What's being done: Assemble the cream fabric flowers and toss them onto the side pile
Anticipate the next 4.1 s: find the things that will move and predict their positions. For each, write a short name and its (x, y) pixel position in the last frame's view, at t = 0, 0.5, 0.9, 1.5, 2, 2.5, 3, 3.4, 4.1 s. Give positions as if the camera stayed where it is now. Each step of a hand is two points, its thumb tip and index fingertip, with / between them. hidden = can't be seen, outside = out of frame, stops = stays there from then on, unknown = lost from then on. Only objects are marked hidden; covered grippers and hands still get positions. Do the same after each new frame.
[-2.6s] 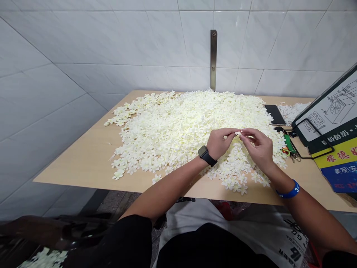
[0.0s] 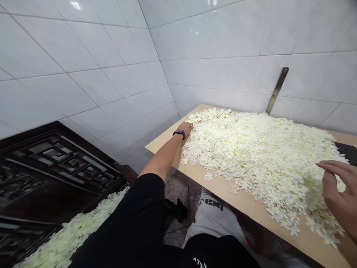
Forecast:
stack of cream fabric flowers: hidden (183, 122) (270, 206) (292, 223) (293, 212) (298, 216) (301, 213) (304, 211) hidden
left hand: (196, 128)/(194, 124) (189, 123)/(187, 121) (261, 209)/(269, 198) (293, 229)/(310, 215) (289, 210)/(293, 206) (296, 222)/(309, 207) (294, 220)/(306, 217) (297, 211)/(315, 209) (305, 217)/(323, 208)
right hand: (325, 172)/(318, 167) outside/(356, 232) (297, 216)/(279, 212) (292, 214)/(280, 213) (294, 202)/(274, 208) (297, 202)/(283, 213) (297, 209)/(281, 214) (310, 205)/(286, 204) (309, 209)/(288, 209)

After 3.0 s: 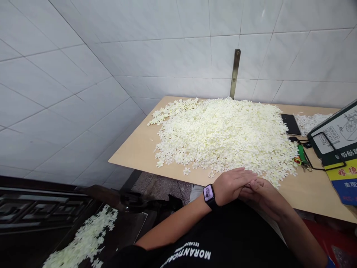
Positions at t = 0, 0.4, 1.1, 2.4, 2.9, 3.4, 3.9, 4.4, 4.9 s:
stack of cream fabric flowers: (252, 181) (253, 179) hidden (247, 162) hidden hidden hidden (249, 146) (248, 143)
left hand: (249, 186)/(257, 181) (250, 180)/(261, 175) (255, 182)/(264, 173) (238, 157)/(257, 155) (245, 135)/(255, 132) (244, 143)/(256, 139) (247, 148)/(258, 144) (248, 147)/(257, 142) (249, 148)/(255, 139)
right hand: (247, 180)/(240, 186) (255, 175)/(243, 177) (253, 179)/(245, 181) (250, 159)/(240, 156) (248, 137)/(241, 135) (244, 143)/(241, 147) (244, 147)/(241, 152) (249, 145)/(245, 153) (250, 146)/(249, 145)

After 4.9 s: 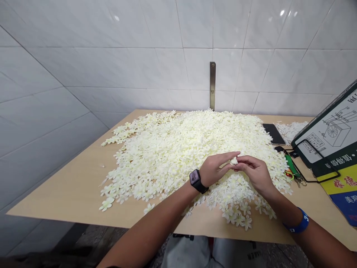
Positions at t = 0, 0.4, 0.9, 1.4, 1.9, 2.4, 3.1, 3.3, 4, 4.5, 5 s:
right hand: (236, 163)/(235, 162) (239, 162)/(238, 165) (238, 163)/(238, 164) (243, 159)/(243, 165) (238, 162)/(237, 166) (240, 158)/(244, 157) (238, 161)/(241, 163) (240, 162)/(238, 165) (242, 159)/(243, 165) (239, 162)/(239, 166) (238, 162)/(242, 164)

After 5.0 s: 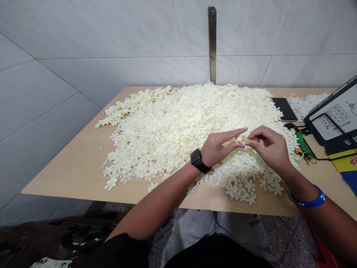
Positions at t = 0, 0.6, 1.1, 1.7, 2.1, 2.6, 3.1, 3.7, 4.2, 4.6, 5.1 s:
right hand: (244, 141)/(249, 143) (250, 137)/(254, 144) (247, 141)/(245, 147) (246, 140)/(251, 146) (246, 141)/(245, 146) (246, 142)/(245, 146) (249, 140)/(250, 146) (245, 142)/(244, 145) (248, 141)/(247, 147) (247, 139)/(255, 148) (247, 141)/(246, 147)

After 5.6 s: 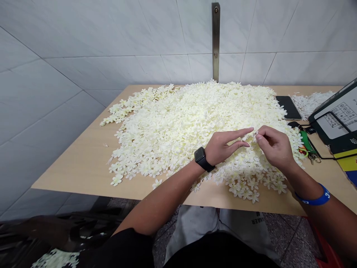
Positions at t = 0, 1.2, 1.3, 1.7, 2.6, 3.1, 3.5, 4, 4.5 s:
right hand: (257, 136)/(260, 144) (251, 140)/(250, 145) (251, 140)/(250, 145) (250, 139)/(249, 143) (251, 139)/(250, 144) (254, 134)/(259, 143) (250, 140)/(249, 143) (253, 140)/(250, 143) (260, 133)/(260, 141)

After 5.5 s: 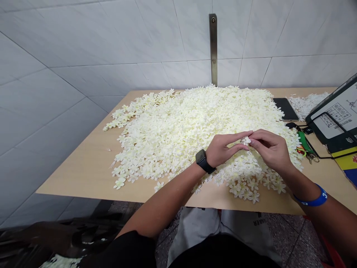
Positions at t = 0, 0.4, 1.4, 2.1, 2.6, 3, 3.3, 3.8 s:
left hand: (249, 150)/(254, 134) (248, 150)/(253, 134) (246, 145)/(253, 133) (247, 147)/(252, 133) (248, 149)/(253, 135) (248, 147)/(253, 134) (248, 146)/(251, 134) (244, 141)/(246, 130)
right hand: (250, 140)/(248, 144) (250, 140)/(248, 144) (250, 138)/(248, 143) (247, 141)/(248, 142) (250, 139)/(249, 145) (248, 141)/(248, 143) (249, 140)/(247, 143) (245, 136)/(243, 138)

